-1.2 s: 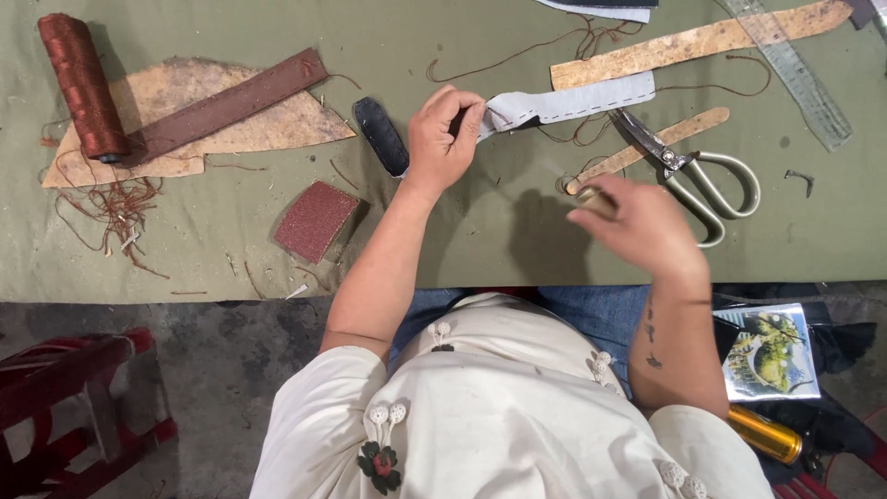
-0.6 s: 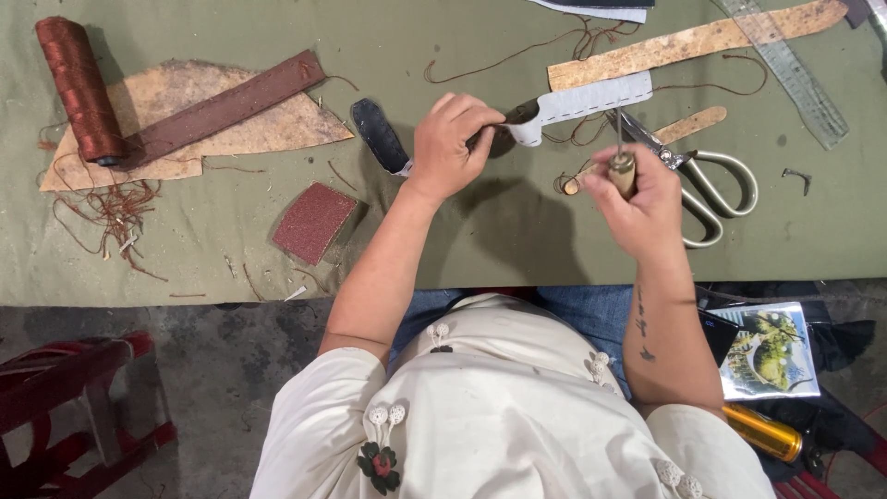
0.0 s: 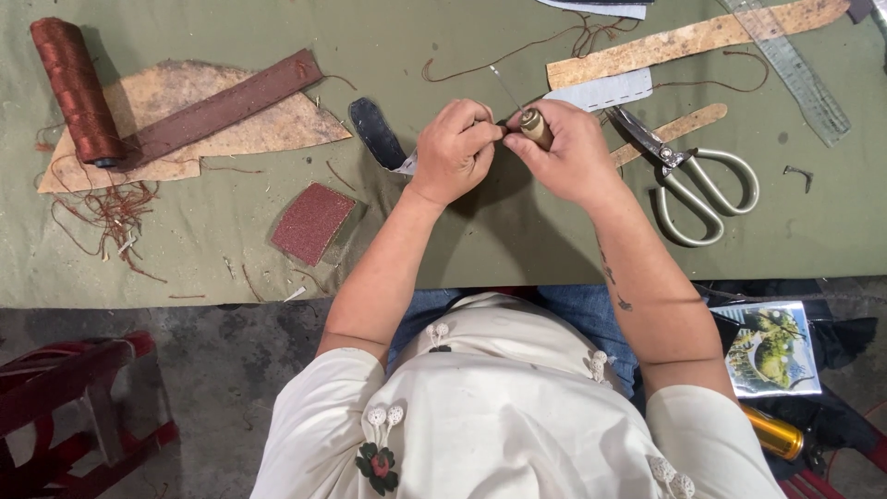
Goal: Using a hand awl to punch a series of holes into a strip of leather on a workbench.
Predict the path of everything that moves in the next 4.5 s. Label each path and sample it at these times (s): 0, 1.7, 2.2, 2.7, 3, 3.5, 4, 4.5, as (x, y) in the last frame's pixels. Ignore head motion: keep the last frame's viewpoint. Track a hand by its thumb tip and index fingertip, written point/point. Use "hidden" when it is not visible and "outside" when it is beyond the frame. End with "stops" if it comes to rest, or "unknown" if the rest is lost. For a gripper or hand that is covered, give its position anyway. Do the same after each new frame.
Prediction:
wooden-handled awl: (535, 126) (876, 34) (695, 74) (573, 131) (545, 138) (665, 113) (775, 84) (832, 65)
brown sewing thread with needle: (718, 85) (663, 82) (607, 111) (685, 97) (685, 95) (614, 112) (672, 82) (684, 90)
left hand: (488, 126)/(495, 140) (491, 128)/(492, 120) (489, 125)/(495, 125) (486, 125)/(492, 124) (488, 126)/(494, 124) (479, 113)/(482, 113) (481, 114)/(484, 114) (500, 133)/(501, 125)
right hand: (511, 140)/(516, 129) (856, 14)/(861, 28) (659, 74)/(662, 67) (544, 144)/(545, 137) (528, 147)/(535, 134) (632, 125)/(631, 128) (731, 75)/(742, 79) (796, 26)/(801, 50)

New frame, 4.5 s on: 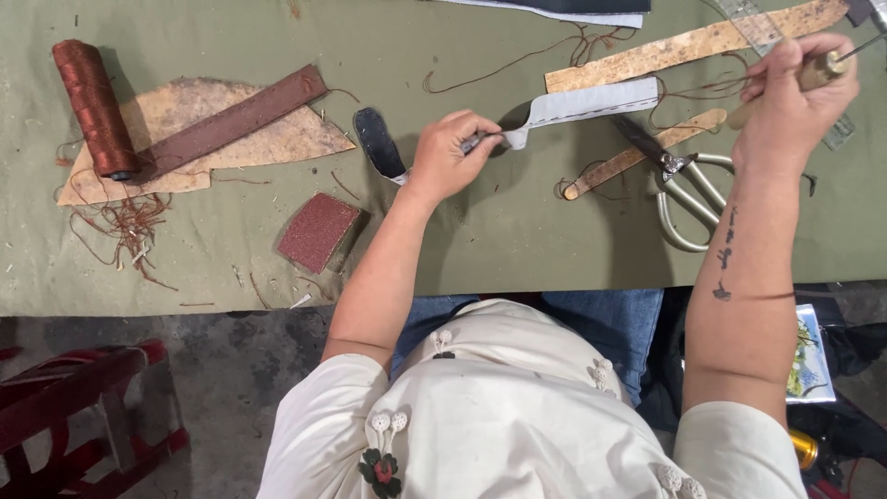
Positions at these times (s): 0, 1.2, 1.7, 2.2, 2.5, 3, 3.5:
wooden-handled awl: (826, 67) (570, 123) (577, 129) (830, 37) (873, 37) (776, 66) (717, 85)
black and pale grey stitched leather strip: (513, 132) (515, 136) (497, 157) (495, 154) (493, 154) (491, 148) (490, 145)
brown sewing thread with needle: (679, 94) (688, 88) (681, 91) (659, 78) (665, 81) (652, 93) (650, 94)
left hand: (498, 140)/(499, 132) (481, 128)/(501, 125) (457, 130)/(471, 132) (446, 124)/(466, 115) (443, 122)/(465, 104) (452, 109)/(455, 104) (461, 111)/(466, 108)
right hand: (788, 30)/(794, 52) (539, 131)/(539, 102) (551, 141)/(543, 133) (783, 20)/(796, 23) (851, 16)/(839, 26) (742, 65)/(781, 29) (699, 95)/(731, 60)

